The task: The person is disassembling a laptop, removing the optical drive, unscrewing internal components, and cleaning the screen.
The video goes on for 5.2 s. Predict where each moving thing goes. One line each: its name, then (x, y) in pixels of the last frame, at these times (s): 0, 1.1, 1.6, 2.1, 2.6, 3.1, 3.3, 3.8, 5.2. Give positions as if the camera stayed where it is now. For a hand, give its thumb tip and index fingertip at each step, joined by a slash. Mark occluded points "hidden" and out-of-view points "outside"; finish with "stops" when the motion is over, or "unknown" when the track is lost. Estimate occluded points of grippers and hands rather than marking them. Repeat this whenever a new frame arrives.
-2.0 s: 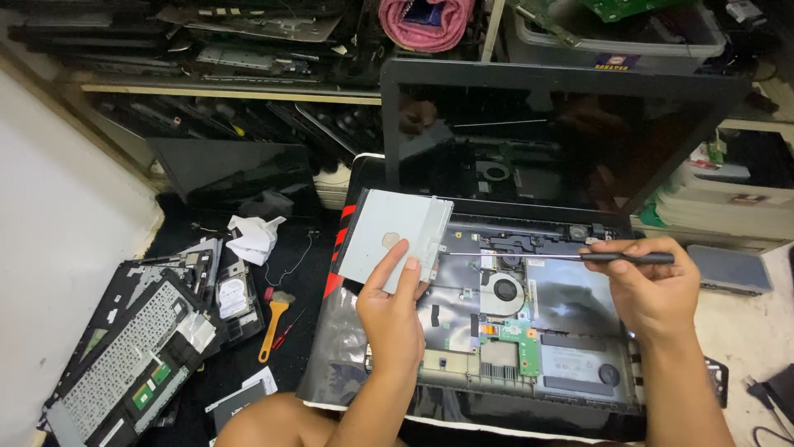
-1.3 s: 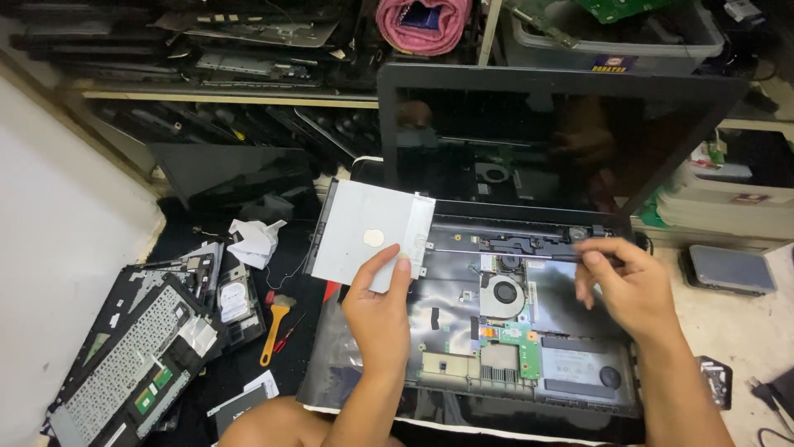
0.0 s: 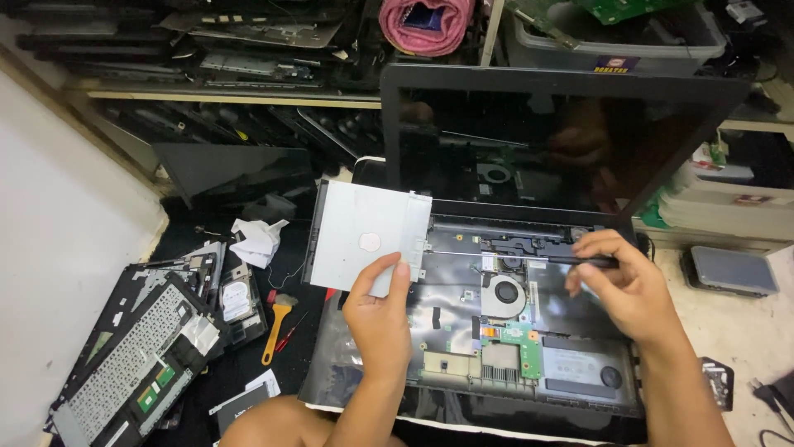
right hand: (580, 268)/(578, 261) (585, 266)/(584, 264) (580, 269)/(578, 266) (581, 265)/(573, 261) (579, 264)/(570, 266) (574, 272)/(575, 268) (577, 265)/(569, 264) (569, 270)/(567, 265) (569, 280)/(559, 273)

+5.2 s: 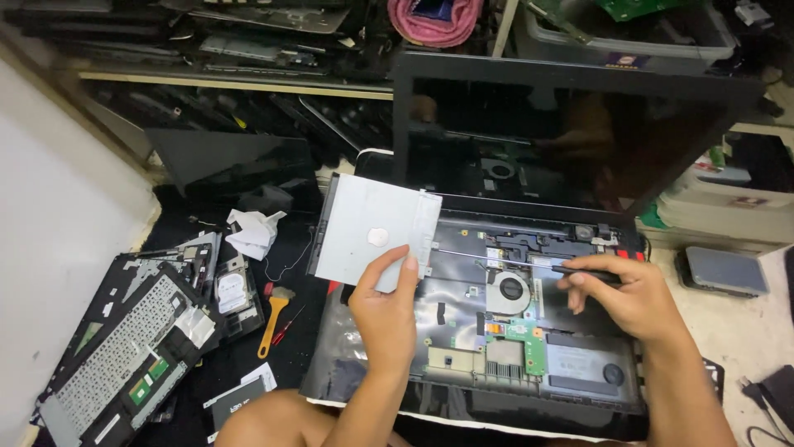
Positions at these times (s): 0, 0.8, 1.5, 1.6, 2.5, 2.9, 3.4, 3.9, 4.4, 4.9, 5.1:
silver optical drive: (375, 233) (382, 233) (385, 234) (396, 241) (497, 352) (499, 370) (486, 378) (587, 297) (609, 280) (610, 285) (615, 288)
long black-handled screwdriver: (531, 264) (537, 263) (482, 326) (478, 330) hidden hidden hidden (485, 331) stops
left hand: (410, 260)/(409, 251) (415, 262)/(414, 254) (388, 281)/(306, 231) (396, 284)/(313, 227) (474, 320)/(472, 341) (476, 335)/(470, 356) (464, 343)/(457, 362) (445, 294)/(459, 280) (386, 258)/(396, 251) (394, 257)/(395, 247) (395, 259)/(395, 245)
right hand: (575, 277)/(564, 270) (577, 275)/(566, 268) (511, 332)/(509, 320) (503, 343)/(504, 328) (548, 336)/(538, 318) (567, 355)/(547, 352) (549, 372)/(544, 382) (636, 311)/(637, 296) (652, 293)/(658, 287) (654, 300)/(657, 291) (659, 305)/(661, 294)

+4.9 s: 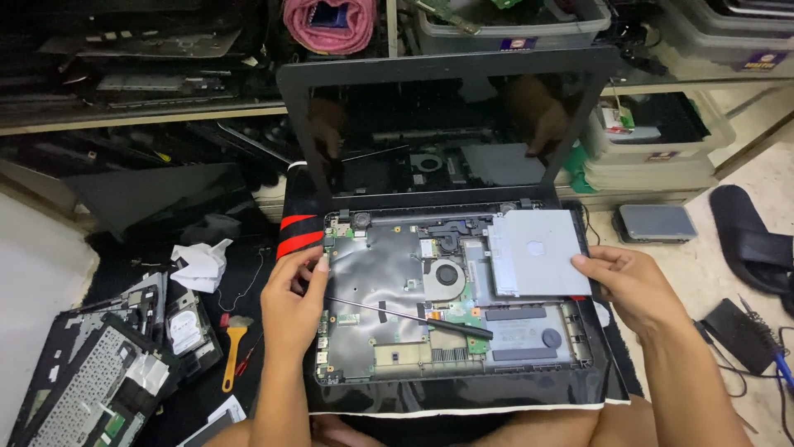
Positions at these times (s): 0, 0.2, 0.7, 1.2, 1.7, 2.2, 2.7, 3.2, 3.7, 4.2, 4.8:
silver optical drive: (537, 253) (544, 255) (535, 257) (531, 258) (529, 259) stops
right hand: (574, 261)/(580, 252) (581, 264)/(585, 254) (569, 261)/(580, 254) (564, 262)/(580, 252) (563, 257)/(579, 257) (512, 235)/(575, 231) (496, 229)/(563, 209) (493, 230)/(559, 215) (521, 260)/(571, 245) (525, 261)/(574, 246) (527, 261)/(575, 246)

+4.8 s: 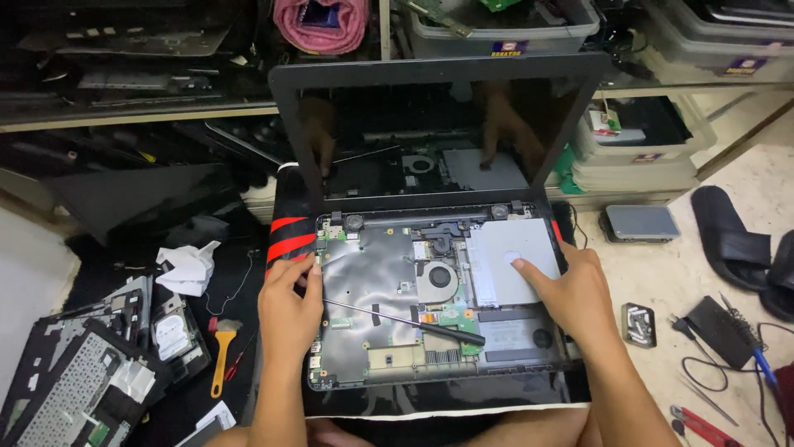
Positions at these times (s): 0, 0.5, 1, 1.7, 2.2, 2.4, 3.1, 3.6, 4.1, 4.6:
long black-handled screwdriver: (404, 320) (404, 320) (404, 320) (404, 320) (404, 320) (404, 320) (404, 320) (404, 320) (407, 320) (443, 309)
left hand: (314, 269)/(312, 257) (313, 271)/(312, 258) (312, 270)/(311, 257) (312, 271)/(311, 259) (314, 271)/(311, 259) (314, 269)/(312, 257) (315, 266)/(312, 255) (314, 270)/(311, 258) (293, 267)/(301, 250) (254, 272)/(263, 248)
right hand: (520, 261)/(565, 246) (509, 265)/(557, 247) (514, 264)/(558, 248) (507, 267)/(553, 247) (512, 264)/(553, 248) (509, 269)/(561, 235) (478, 299)/(518, 226) (473, 302)/(513, 231) (462, 350)/(462, 319) (497, 324)/(495, 320)

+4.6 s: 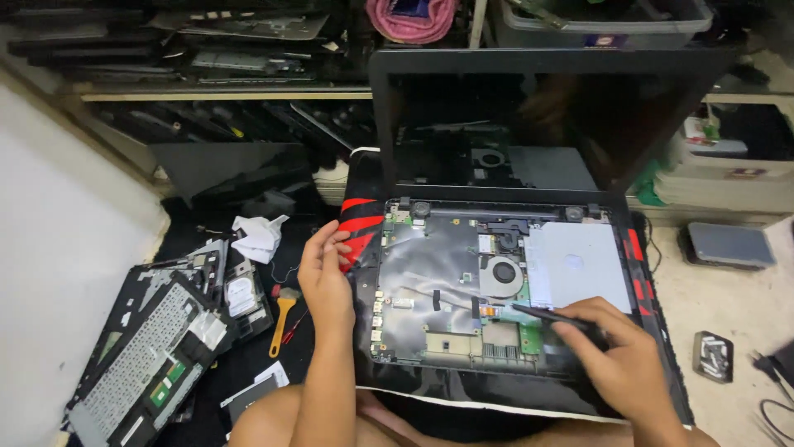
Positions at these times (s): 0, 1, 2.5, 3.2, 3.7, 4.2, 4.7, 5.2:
long black-handled screwdriver: (504, 304) (550, 266) (605, 291) (601, 292) (607, 296) (610, 297) (610, 303) (615, 302)
left hand: (328, 245)/(337, 224) (359, 241)/(356, 239) (478, 273)/(481, 295) (480, 276)/(477, 298) (480, 276)/(474, 294) (486, 283)/(476, 300) (482, 283)/(475, 298) (489, 295)/(486, 301)
right hand: (561, 327)/(558, 323) (616, 307)/(608, 303) (676, 290)/(730, 266) (676, 294)/(729, 272) (676, 303)/(728, 287) (683, 300)/(740, 280) (673, 306)/(731, 291) (683, 300)/(747, 282)

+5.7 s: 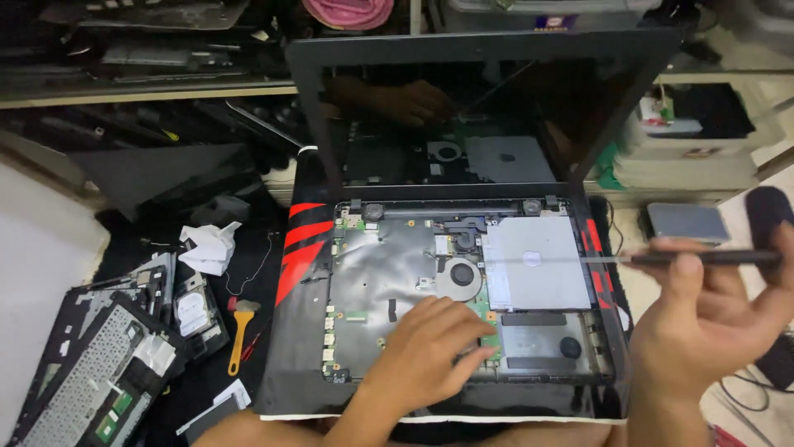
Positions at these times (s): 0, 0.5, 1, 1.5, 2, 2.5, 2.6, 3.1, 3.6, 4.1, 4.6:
long black-handled screwdriver: (627, 258) (563, 234) (562, 231) (560, 229) (553, 230) (520, 217) (513, 214) (507, 214) (507, 217) (514, 220) (520, 219)
right hand: (691, 249)/(788, 234) (597, 222)/(650, 173) (595, 219)/(650, 171) (591, 220)/(642, 168) (579, 222)/(628, 166) (548, 199)/(564, 143) (546, 190)/(546, 141) (540, 185)/(542, 131) (536, 192)/(541, 137) (539, 193)/(552, 141) (536, 185)/(564, 141)

